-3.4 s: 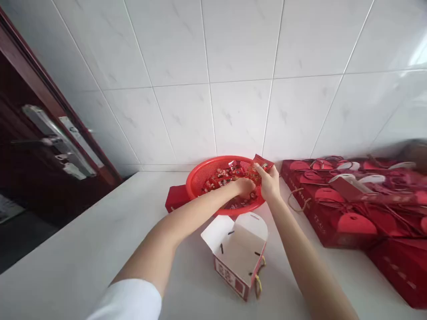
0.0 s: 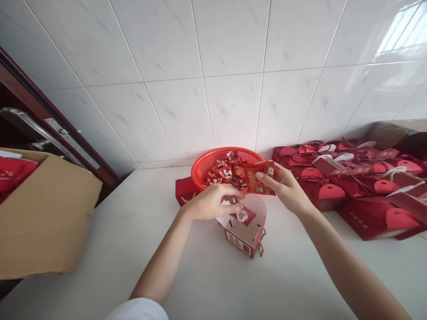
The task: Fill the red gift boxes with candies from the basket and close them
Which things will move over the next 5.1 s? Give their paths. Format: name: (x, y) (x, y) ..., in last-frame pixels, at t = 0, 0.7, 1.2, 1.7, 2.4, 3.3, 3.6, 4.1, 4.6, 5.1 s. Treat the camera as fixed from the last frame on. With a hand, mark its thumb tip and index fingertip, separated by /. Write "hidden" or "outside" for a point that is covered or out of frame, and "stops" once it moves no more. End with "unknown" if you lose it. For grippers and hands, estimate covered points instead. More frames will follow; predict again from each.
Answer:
red gift box with white label and gold handles: (245, 228) (249, 234) (251, 234) (251, 235) (267, 239) (271, 237) (274, 238) (273, 238) (272, 235) (279, 236)
red and gold snack packet: (258, 178) (252, 212) (248, 209) (249, 224) (264, 232) hidden hidden hidden hidden hidden
left hand: (243, 208)/(248, 200) (236, 227)/(234, 209) (237, 228)/(236, 207) (237, 227)/(237, 210) (254, 230)/(258, 208) (275, 247)/(268, 221) (278, 241)/(273, 233) (276, 235)/(267, 218) (274, 234)/(270, 218) (272, 208)/(271, 212)
right hand: (257, 173)/(252, 168) (260, 208)/(243, 210) (257, 207)/(247, 208) (255, 218)/(246, 224) (287, 234)/(279, 216) (280, 228)/(275, 213) (285, 222)/(277, 214) (282, 229)/(278, 235) (291, 228)/(297, 246) (280, 226)/(283, 223)

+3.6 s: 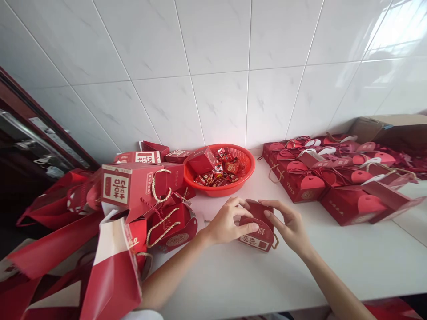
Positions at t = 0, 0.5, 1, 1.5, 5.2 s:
left hand: (259, 228)/(256, 222) (258, 223)/(252, 208) (257, 222)/(255, 209) (254, 198)/(255, 203) (295, 319)/(304, 318)
right hand: (265, 210)/(260, 204) (263, 217)/(260, 223) (271, 216)/(278, 232) (262, 215)/(266, 213) (231, 222)/(230, 217)

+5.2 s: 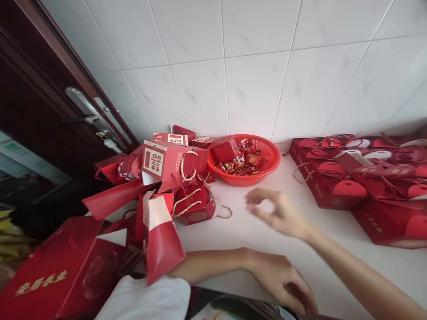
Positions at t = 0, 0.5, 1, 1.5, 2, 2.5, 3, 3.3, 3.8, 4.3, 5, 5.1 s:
red and white gift box with cartoon couple: (162, 238) (166, 230) (160, 181) (205, 128) stops
dark red gift box with rope handles: (195, 204) (195, 204) (195, 204) (195, 204) (195, 204) (251, 205) (252, 207) (246, 210) (255, 218) (252, 208) (248, 205) (248, 205)
left hand: (303, 317)/(312, 319) outside unknown
right hand: (250, 211)/(249, 205) (162, 230)/(184, 204) (183, 177)/(196, 178) (208, 133)/(210, 133) (214, 187)/(214, 193) (260, 185)/(270, 190) (264, 188)/(270, 195) (253, 220)/(248, 204) (261, 241)/(266, 191) (256, 227)/(260, 185) (269, 158)/(263, 151) (267, 148)/(264, 146)

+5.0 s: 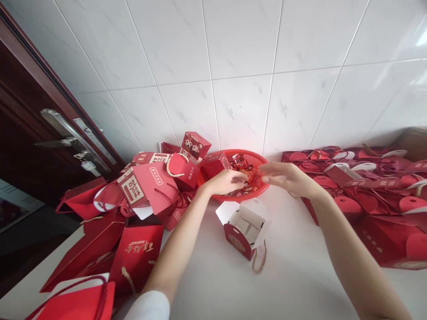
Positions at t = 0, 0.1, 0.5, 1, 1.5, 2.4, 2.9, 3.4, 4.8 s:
red and gold snack packet: hidden hidden hidden (258, 155) (270, 155) (269, 156) (268, 155) (268, 155) (280, 147)
handful of small wrapped candies: hidden hidden hidden hidden hidden (241, 161) (239, 160) hidden (240, 193)
left hand: (243, 186)/(249, 181) (246, 182)/(252, 177) (245, 185)/(244, 177) (257, 150)/(255, 155) (251, 178)/(250, 174) (247, 159)/(244, 159) (245, 162)/(242, 163) unknown
right hand: (261, 179)/(255, 170) (259, 168)/(256, 164) (258, 161)/(260, 160) (253, 158)/(253, 156) (268, 152)/(268, 156) (267, 153)/(268, 156) (266, 153)/(268, 157) (265, 153)/(267, 157) (279, 146)/(278, 153)

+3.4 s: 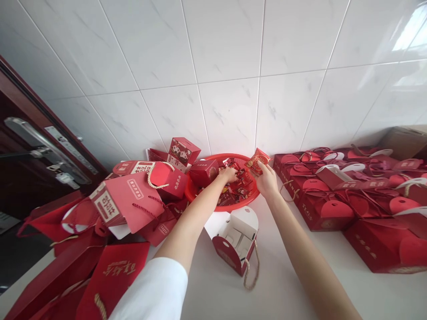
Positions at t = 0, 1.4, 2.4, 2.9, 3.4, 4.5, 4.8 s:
dark red gift box with rope handles: (236, 242) (236, 242) (235, 249) (233, 255) (234, 256) (265, 263) (262, 261)
red and gold snack packet: (258, 161) (267, 154) (230, 209) (227, 249) (231, 254) hidden hidden
handful of small wrapped candies: hidden (229, 204) (228, 249) hidden hidden hidden hidden
right hand: (255, 159)/(258, 162) (266, 154)/(266, 160) (236, 221)/(230, 214) (233, 249)/(221, 254) (243, 266)/(244, 262) (273, 235)/(274, 222) (275, 242)/(269, 244)

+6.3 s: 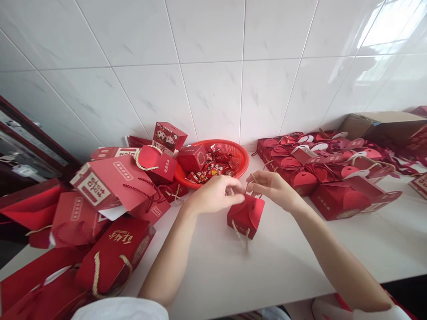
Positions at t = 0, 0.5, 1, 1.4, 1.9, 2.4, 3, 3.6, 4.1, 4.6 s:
dark red gift box with rope handles: (246, 216) (245, 216) (254, 200) (255, 198) (252, 201) (267, 203) outside hidden hidden hidden
left hand: (246, 199)/(247, 195) (231, 223)/(226, 219) (240, 203)/(242, 192) (255, 181)/(254, 168) (269, 195)/(264, 163) (266, 202)/(263, 197) (254, 187)/(255, 178) (244, 182)/(245, 175) (212, 163)/(212, 158) (168, 147)/(168, 137)
right hand: (246, 185)/(247, 186) (241, 207)/(243, 205) (253, 195)/(253, 194) (253, 182)/(256, 188) (252, 179)/(257, 179) (266, 180)/(268, 185) outside unknown

